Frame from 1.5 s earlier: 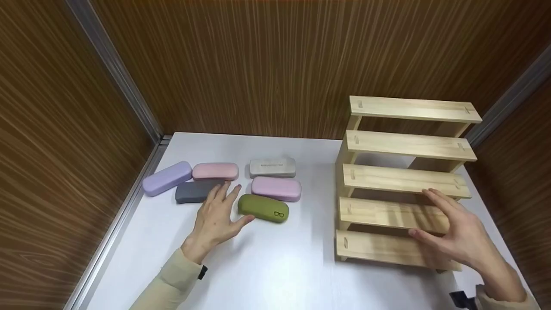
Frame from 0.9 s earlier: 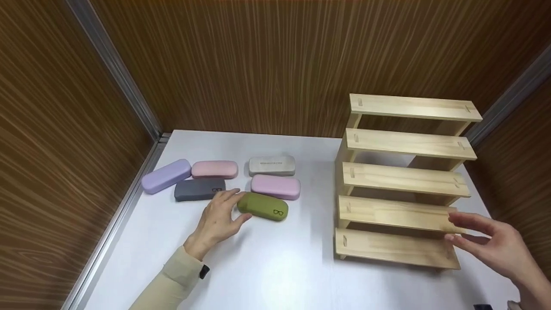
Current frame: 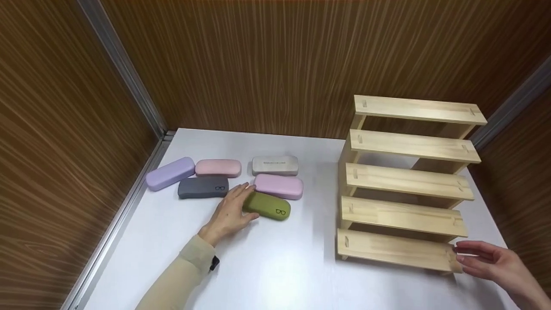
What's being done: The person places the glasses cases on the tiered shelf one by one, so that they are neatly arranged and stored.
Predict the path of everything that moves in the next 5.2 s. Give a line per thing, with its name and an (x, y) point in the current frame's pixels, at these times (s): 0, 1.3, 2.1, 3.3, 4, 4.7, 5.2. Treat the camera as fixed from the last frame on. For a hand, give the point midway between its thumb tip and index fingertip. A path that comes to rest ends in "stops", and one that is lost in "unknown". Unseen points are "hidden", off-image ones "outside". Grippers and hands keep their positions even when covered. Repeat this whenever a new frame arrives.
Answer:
olive green glasses case: (266, 206) (267, 205) (268, 206) (287, 192) (304, 170) (325, 142) (345, 132)
left hand: (261, 198) (263, 203) (265, 203) (283, 190) (298, 170) (319, 143) (338, 132)

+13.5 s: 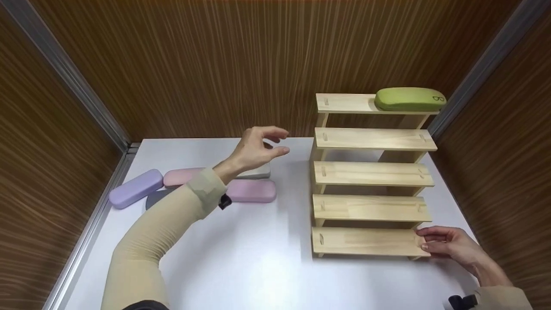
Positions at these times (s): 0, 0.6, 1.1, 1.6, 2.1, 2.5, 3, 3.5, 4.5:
left hand: (294, 141) (263, 162) (252, 176) (247, 183) (246, 186) (246, 186) (248, 189) (251, 190) (253, 187)

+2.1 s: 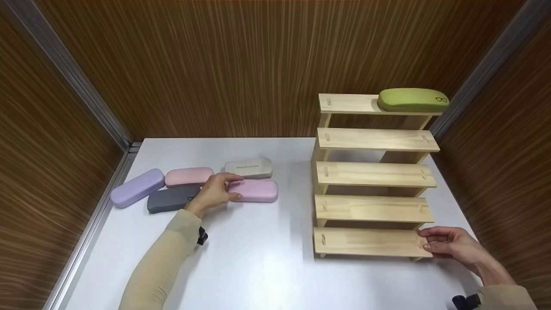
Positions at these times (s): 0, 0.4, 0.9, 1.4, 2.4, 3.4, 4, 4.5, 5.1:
lilac-pink glasses case: (252, 190) (253, 190) (253, 190) (254, 190) (255, 187) (256, 178) (259, 170) (265, 161) (274, 147)
left hand: (248, 186) (247, 186) (249, 189) (253, 190) (254, 187) (255, 178) (257, 168) (264, 159) (272, 146)

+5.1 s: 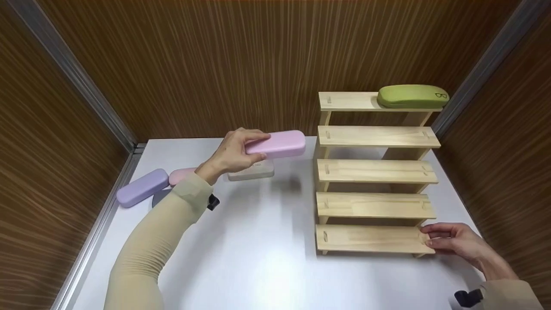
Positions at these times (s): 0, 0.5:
lilac-pink glasses case: (275, 145) (287, 136)
left hand: (273, 145) (285, 136)

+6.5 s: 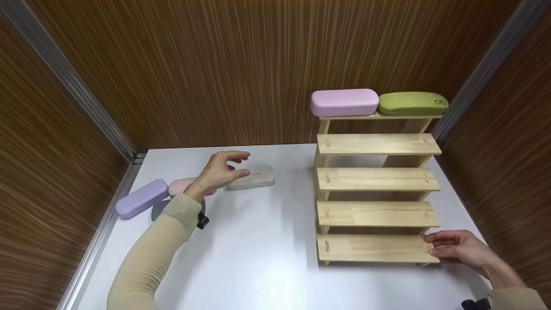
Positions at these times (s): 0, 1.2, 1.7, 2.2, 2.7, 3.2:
left hand: (255, 162) (242, 176) (245, 176) (246, 177) stops

